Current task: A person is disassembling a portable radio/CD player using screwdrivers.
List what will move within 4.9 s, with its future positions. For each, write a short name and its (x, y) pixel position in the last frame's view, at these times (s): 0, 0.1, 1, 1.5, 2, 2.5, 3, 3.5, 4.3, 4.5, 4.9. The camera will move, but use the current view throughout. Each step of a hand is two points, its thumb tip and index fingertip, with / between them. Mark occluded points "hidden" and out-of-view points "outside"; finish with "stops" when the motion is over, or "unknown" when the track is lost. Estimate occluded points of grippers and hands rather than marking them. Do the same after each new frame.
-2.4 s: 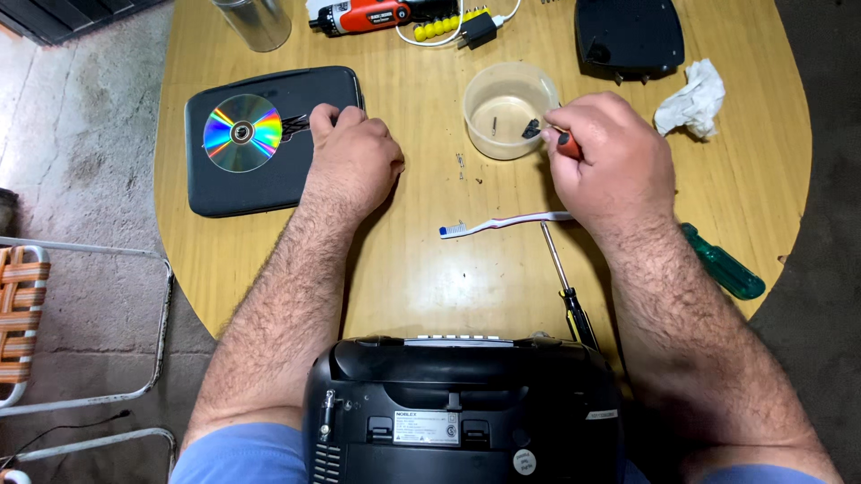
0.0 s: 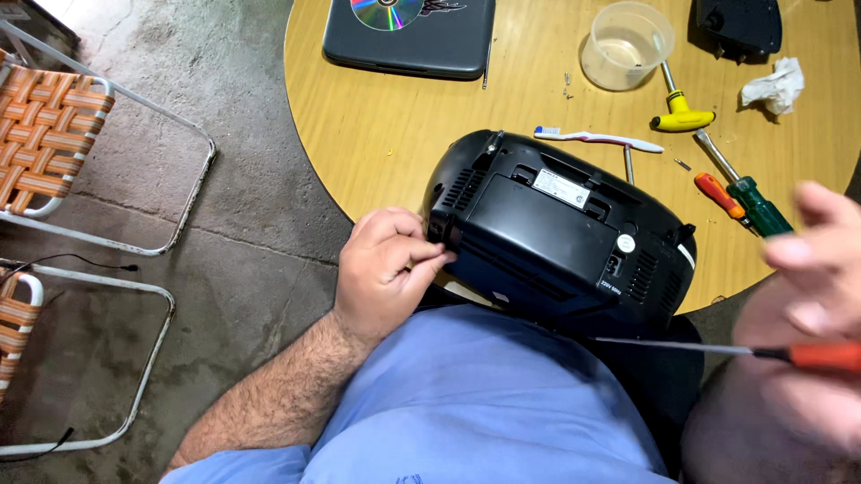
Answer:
black portable radio/CD player: (558, 235) (560, 235) (554, 229) (554, 235) (577, 232) (573, 228) (566, 235) (565, 235) (570, 230) (569, 228) (565, 234)
long red-handled screwdriver: (780, 354) (737, 317) (697, 303) (707, 287) (787, 248) (485, 172) (463, 192) (442, 180) (463, 157) (442, 154) (447, 167)
left hand: (453, 247)/(439, 251) (453, 243)/(439, 244) (458, 214)/(451, 146) (460, 252)/(461, 135) (471, 263)/(449, 149) (466, 254)/(452, 146) (469, 255)/(451, 147) (462, 251)/(453, 147) (461, 246)/(450, 146) (454, 245)/(450, 144) (463, 254)/(451, 147)
right hand: outside/(796, 312) outside/(808, 255) (728, 268)/(690, 266) (786, 242)/(725, 236) outside/(817, 203) (514, 160)/(568, 4) (487, 197)/(511, 94) (489, 165)/(454, 64) (475, 116)/(502, 25) (474, 118)/(471, 14) (485, 138)/(482, 61)

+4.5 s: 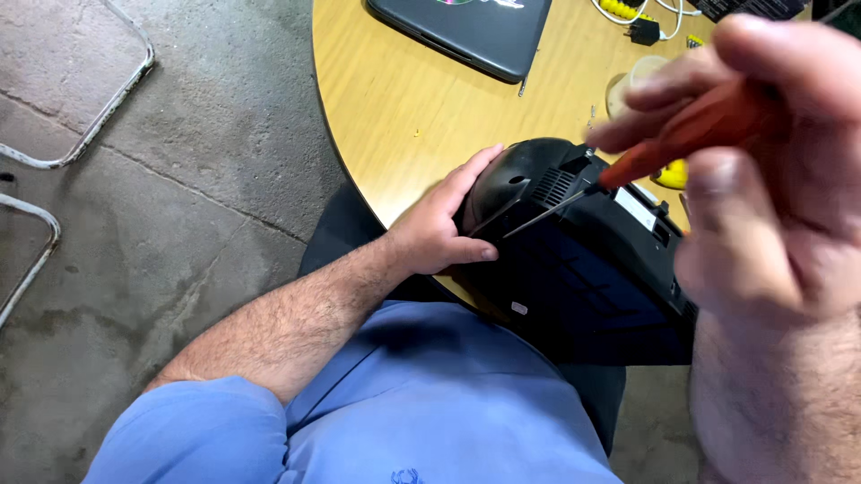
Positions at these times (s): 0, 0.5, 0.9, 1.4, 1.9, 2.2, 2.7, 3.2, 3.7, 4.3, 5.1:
black portable radio/CD player: (576, 255) (573, 261) (570, 262) (565, 261) (567, 262) (565, 260) (569, 264) (577, 271) (617, 259) (624, 265) (609, 268)
long red-handled screwdriver: (616, 176) (636, 195) (638, 192) (625, 201) (622, 205) (608, 194) (613, 213) (653, 224) (816, 154) (839, 181) (828, 187)
left hand: (498, 254)/(500, 145) (496, 263)/(497, 148) (494, 266)/(497, 151) (490, 267)/(492, 153) (493, 268)/(491, 154) (491, 266)/(490, 154) (492, 284)/(490, 156) (497, 289)/(507, 157) (567, 215)/(602, 142) (585, 228)/(625, 157) (574, 233)/(619, 166)
right hand: (694, 153)/(736, 41) (715, 181)/(736, 97) (689, 182)/(739, 86) (728, 194)/(721, 105) (749, 182)/(736, 121) (677, 188)/(678, 98) (696, 183)/(702, 112) (754, 228)/(815, 160) outside outside outside

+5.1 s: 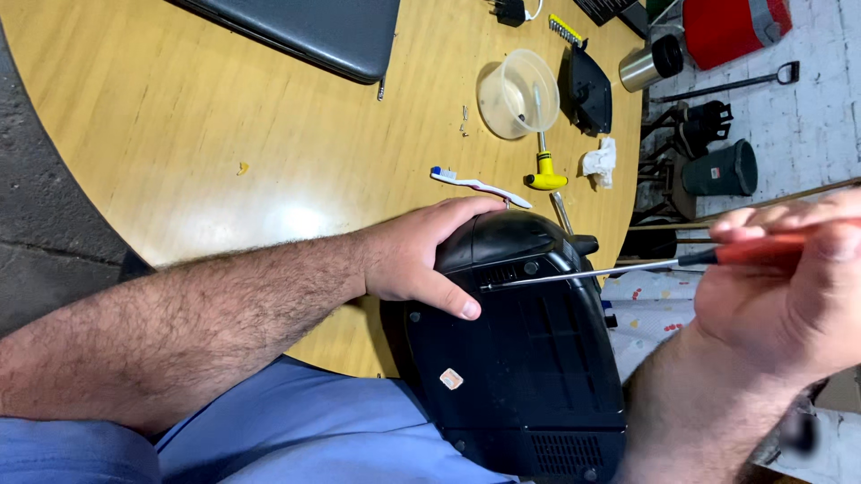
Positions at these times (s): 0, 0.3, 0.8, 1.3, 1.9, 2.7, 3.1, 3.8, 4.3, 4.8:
black portable radio/CD player: (511, 347) (512, 346) (513, 346) (512, 345) (553, 352) (536, 354) (537, 354) (532, 350) (523, 346) (520, 344)
long red-handled screwdriver: (706, 257) (709, 261) (705, 259) (703, 263) (654, 280) hidden hidden hidden hidden hidden
small orange-red bit screwdriver: hidden hidden hidden hidden (586, 254) (586, 254) (561, 230) (657, 267) (587, 270) (589, 271)
left hand: (470, 313)/(508, 210) (472, 312)/(509, 212) (471, 313)/(504, 206) (470, 312)/(504, 210) (488, 321)/(527, 206) (474, 330)/(517, 206) (480, 325)/(518, 211) (475, 309)/(514, 215) (470, 309)/(505, 209) (469, 309)/(503, 209)
right hand: (840, 243)/(800, 226) outside/(826, 225) (845, 264)/(797, 229) (843, 271)/(809, 231) (699, 306)/(714, 320) (547, 291)/(554, 292) (554, 251)/(562, 223) (692, 281)/(743, 254) (608, 281)/(639, 253) (604, 281)/(630, 250)

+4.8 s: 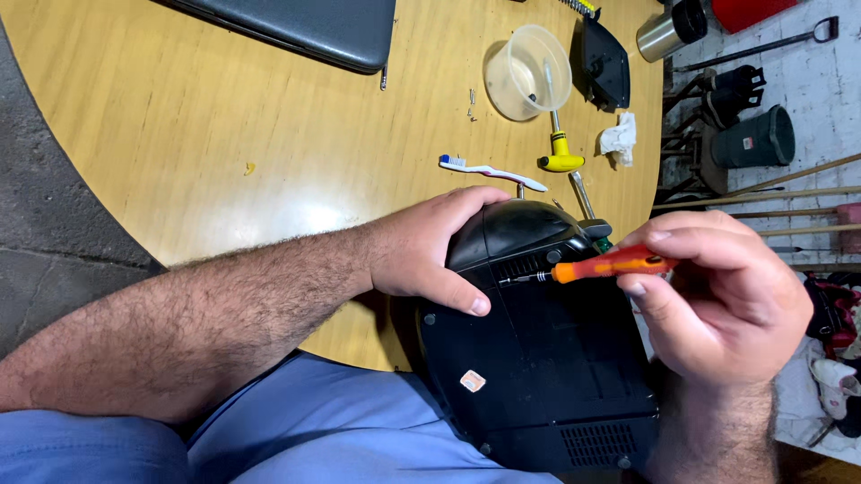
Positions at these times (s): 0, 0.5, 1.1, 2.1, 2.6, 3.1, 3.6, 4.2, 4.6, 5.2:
small orange-red bit screwdriver: (603, 266) (600, 276) (595, 267) (593, 273) (589, 274) (594, 274) (587, 279) (587, 285) stops
right hand: (620, 277)/(647, 242) (620, 287)/(635, 255) (647, 275)/(632, 225) (609, 293)/(618, 253) (642, 277)/(618, 261) (616, 295)/(630, 234) (616, 287)/(644, 250) (627, 294)/(620, 271) (615, 302)/(616, 265) (603, 303)/(625, 265)

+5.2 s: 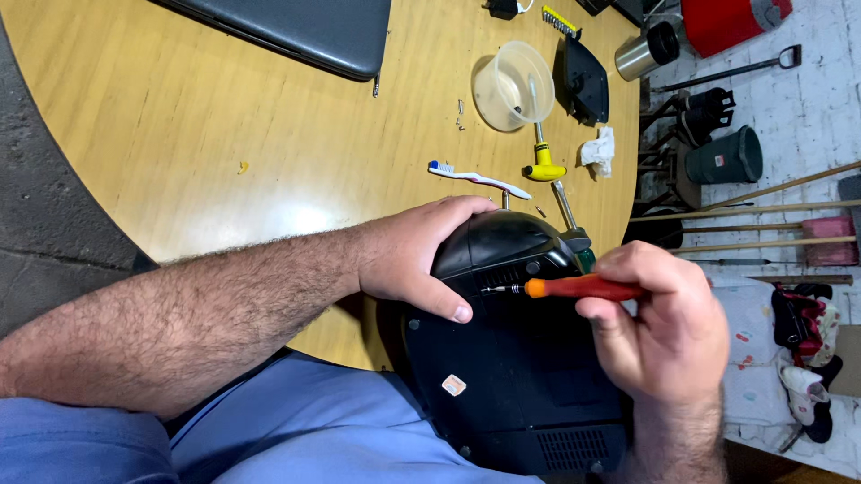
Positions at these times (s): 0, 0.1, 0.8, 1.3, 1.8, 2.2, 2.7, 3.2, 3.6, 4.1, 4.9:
small orange-red bit screwdriver: (576, 288) (575, 282) (568, 290) (573, 294) (575, 294) (572, 286) (574, 287) (571, 293) (576, 303) (567, 303) (565, 299)
right hand: (585, 304)/(606, 269) (576, 311)/(602, 267) (569, 319)/(597, 271) (579, 319)/(595, 278) (602, 312)/(611, 267) (608, 304)/(590, 249) (588, 301)/(605, 244) (607, 302)/(605, 281) (603, 322)/(597, 278) (580, 318)/(599, 288) (572, 307)/(595, 277)

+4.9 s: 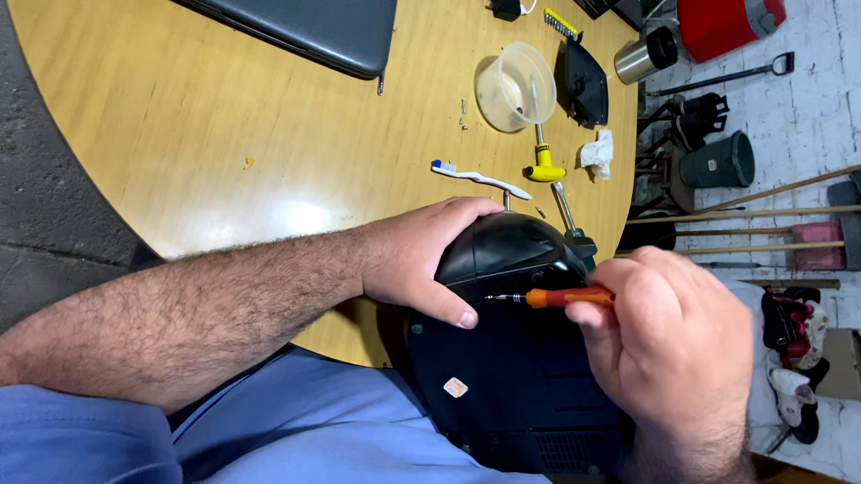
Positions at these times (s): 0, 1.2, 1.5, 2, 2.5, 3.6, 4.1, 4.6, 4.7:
black portable radio/CD player: (515, 351) (516, 352) (515, 354) (517, 350) (517, 341) (474, 311) (494, 315) (458, 299) (458, 299)
small orange-red bit screwdriver: (568, 297) (576, 310) (572, 317) (572, 308) (573, 297) (602, 210) (609, 219) (676, 295) (634, 292)
small metal screwdriver bit: (498, 298) (502, 304) (501, 308) (502, 302) (500, 295) (548, 190) (571, 198) (465, 113) hidden
left hand: (467, 322)/(501, 210) (466, 326)/(503, 212) (466, 331)/(504, 214) (467, 325)/(502, 211) (466, 319)/(499, 208) (470, 247)/(491, 198) (576, 206)/(558, 215) (490, 148)/(460, 138) (464, 147)/(444, 138)
right hand: (575, 305)/(598, 276) (599, 320)/(606, 301) (577, 332)/(610, 300) (602, 328)/(611, 300) (569, 328)/(608, 280) (609, 217)/(607, 196) (604, 227)/(612, 202) (653, 297)/(682, 287) (613, 288)/(630, 275)

